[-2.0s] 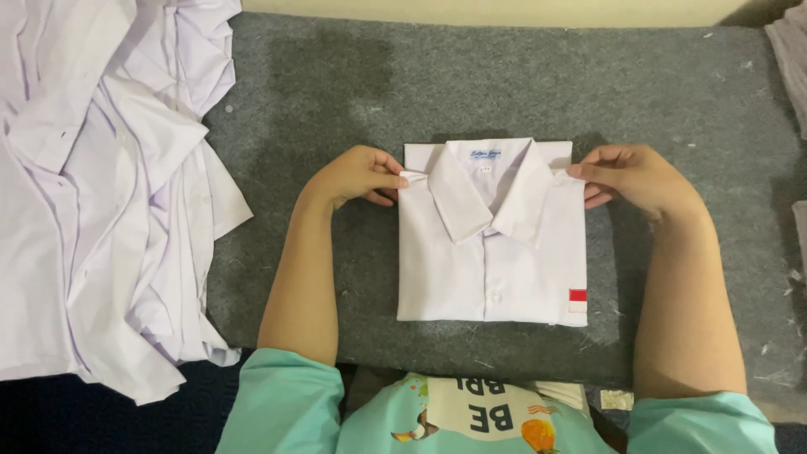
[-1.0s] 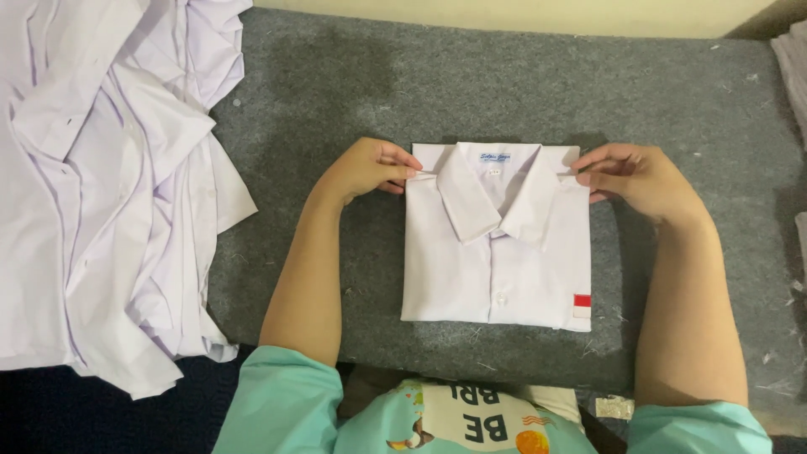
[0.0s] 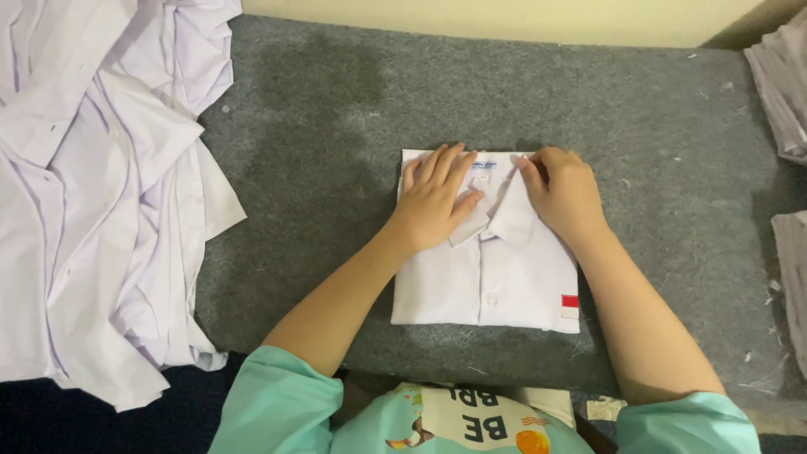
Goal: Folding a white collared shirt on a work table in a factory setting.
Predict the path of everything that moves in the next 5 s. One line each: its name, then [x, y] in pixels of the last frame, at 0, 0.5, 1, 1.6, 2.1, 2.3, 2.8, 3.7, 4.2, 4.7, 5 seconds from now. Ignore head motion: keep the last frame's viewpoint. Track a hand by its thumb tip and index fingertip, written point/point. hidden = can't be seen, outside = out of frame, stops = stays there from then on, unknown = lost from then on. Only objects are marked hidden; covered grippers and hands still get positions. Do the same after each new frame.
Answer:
folded white collared shirt with red patch: [485, 241] [485, 242] [486, 242] [485, 246] [485, 246] [486, 248] [483, 242] [485, 224] [484, 229] stops
left hand: [478, 197]/[474, 157] [473, 180]/[472, 154] [508, 224]/[489, 162] [512, 222]/[489, 215] [507, 209]/[497, 206] [504, 208]/[500, 191] [551, 236]/[541, 188] [545, 146]/[504, 143] [526, 156]/[521, 157] [528, 162]/[520, 158] [523, 161]/[516, 159]
right hand: [519, 165]/[531, 168] [519, 161]/[534, 168] [518, 164]/[532, 165] [442, 318]/[446, 292] [438, 351]/[436, 286] [440, 355]/[438, 291] [503, 297]/[533, 254] [546, 225]/[547, 194] [547, 226]/[550, 188] stops

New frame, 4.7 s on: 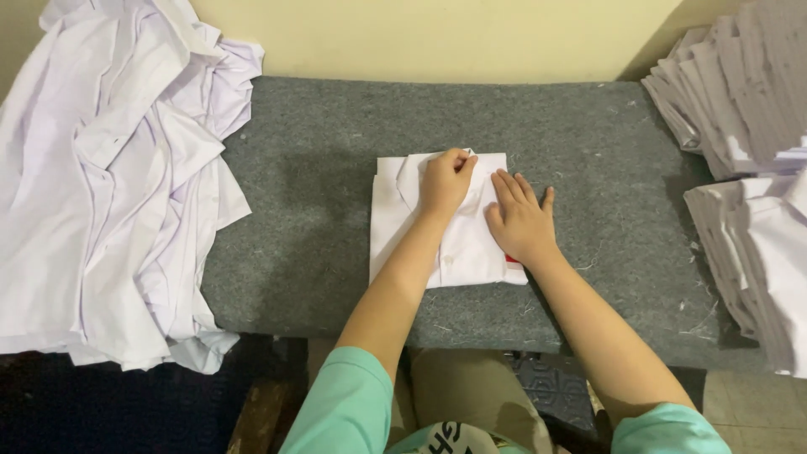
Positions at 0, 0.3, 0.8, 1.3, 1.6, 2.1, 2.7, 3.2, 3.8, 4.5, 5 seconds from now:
left hand: [474, 159]/[470, 159] [471, 159]/[467, 160] [470, 158]/[467, 158] [469, 161]/[476, 158] [470, 162]/[477, 159] [470, 159]/[478, 154] [476, 165]/[484, 158] [476, 158]/[484, 154] [401, 153]/[399, 150] [447, 174]/[433, 189] [453, 178]/[438, 192]
right hand: [494, 206]/[494, 178] [493, 207]/[492, 177] [494, 206]/[495, 178] [493, 205]/[501, 177] [487, 199]/[495, 204] [474, 216]/[483, 212] [474, 223]/[478, 213] [474, 224]/[476, 217] [450, 212]/[459, 217] [428, 218]/[418, 221] [426, 221]/[418, 230]

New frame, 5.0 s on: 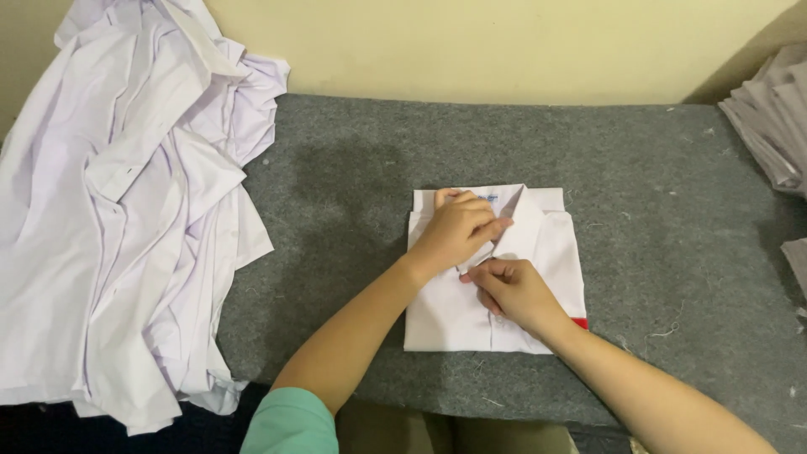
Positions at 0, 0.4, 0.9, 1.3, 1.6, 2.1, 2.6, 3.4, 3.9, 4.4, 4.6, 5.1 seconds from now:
left hand: [507, 225]/[487, 238] [520, 231]/[493, 242] [427, 204]/[425, 197] [426, 229]/[427, 217] [426, 220]/[427, 213] [418, 222]/[411, 229] [417, 222]/[414, 231] [420, 201]/[412, 203] [421, 193]/[411, 189] [420, 195]/[414, 185] [418, 193]/[417, 184] [478, 232]/[460, 190]
right hand: [474, 274]/[464, 283] [472, 277]/[463, 285] [481, 271]/[472, 267] [462, 222]/[471, 210] [464, 220]/[467, 213] [556, 194]/[565, 204] [566, 227]/[574, 242] [560, 198]/[565, 202] [557, 194]/[569, 203] [558, 193]/[563, 201] [561, 194]/[566, 202] [528, 207]/[533, 203]

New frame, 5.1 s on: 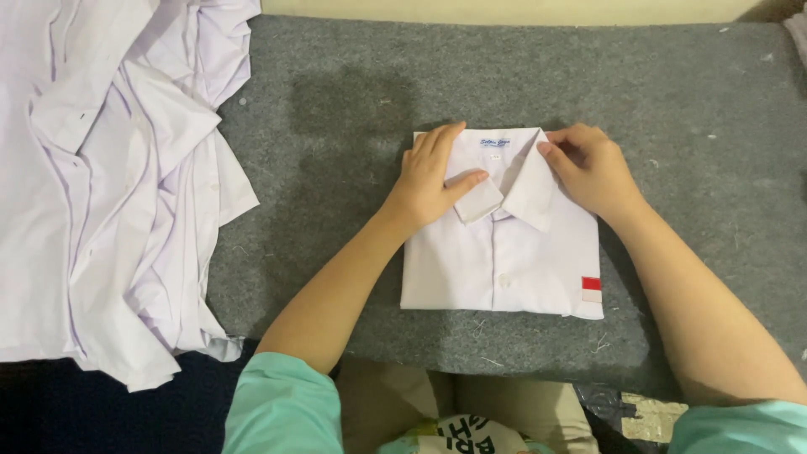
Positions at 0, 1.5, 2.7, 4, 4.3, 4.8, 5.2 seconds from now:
left hand: [483, 178]/[464, 128] [460, 155]/[452, 144] [520, 207]/[504, 198] [576, 348]/[591, 286] [568, 368]/[590, 289] [573, 353]/[599, 308] [565, 321]/[587, 280]
right hand: [541, 149]/[547, 143] [541, 141]/[546, 144] [518, 164]/[524, 169] [537, 160]/[544, 145] stops

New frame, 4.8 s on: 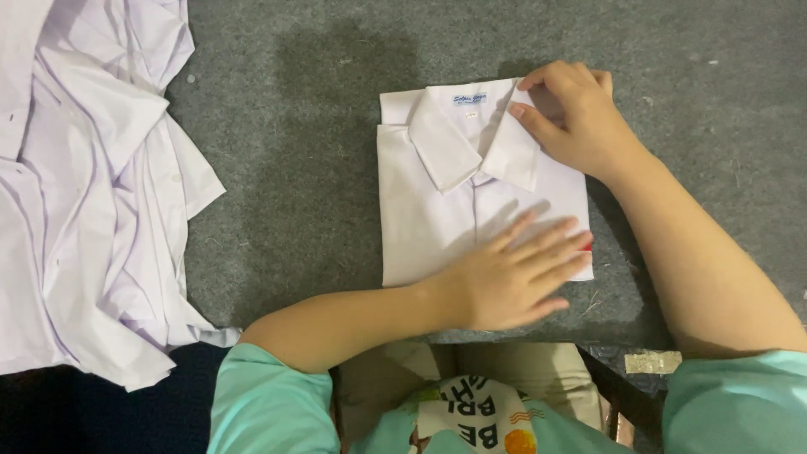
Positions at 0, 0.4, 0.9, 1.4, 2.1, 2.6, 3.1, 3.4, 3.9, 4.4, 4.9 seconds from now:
left hand: [564, 312]/[590, 262] [554, 279]/[575, 235] [475, 169]/[466, 182] [426, 159]/[393, 74] [403, 134]/[400, 123] [397, 128]/[386, 129] [396, 115]/[386, 125] [397, 117]/[391, 125] [395, 123]/[388, 128] [389, 125]/[377, 122] [389, 124]/[377, 126]
right hand: [516, 111]/[523, 92] [516, 110]/[521, 94] [522, 106]/[530, 91] [516, 166]/[522, 69] [544, 247]/[503, 249] [565, 225]/[531, 232] [569, 196]/[540, 204] [586, 94]/[572, 100] [566, 111]/[572, 115] [568, 102]/[587, 135] [575, 86]/[582, 121]

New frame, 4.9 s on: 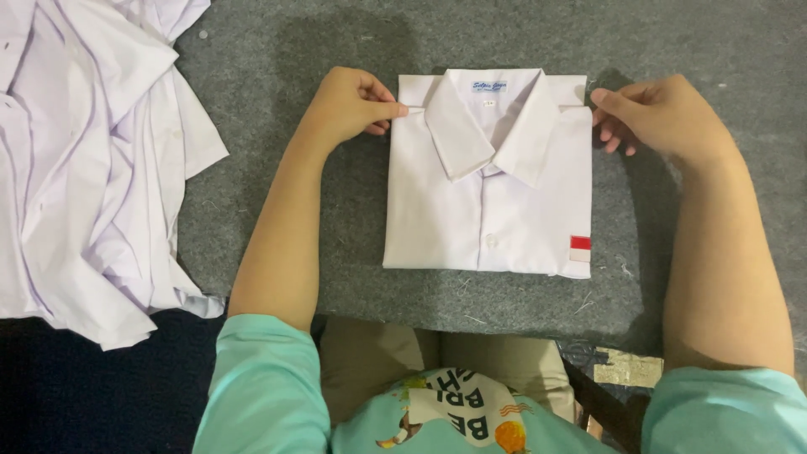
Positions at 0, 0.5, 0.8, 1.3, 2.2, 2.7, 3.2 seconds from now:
folded white collared shirt with red patch: [489, 174] [489, 174] [489, 174] [491, 173] [521, 133] outside outside
left hand: [407, 109]/[393, 110] [407, 103]/[400, 99] [403, 103]/[397, 96] [415, 125]/[397, 142] [434, 111]/[430, 126] outside outside
right hand: [593, 94]/[595, 130] [580, 110]/[589, 128] [582, 111]/[589, 124] [586, 121]/[589, 149] [593, 118]/[594, 137] outside unknown

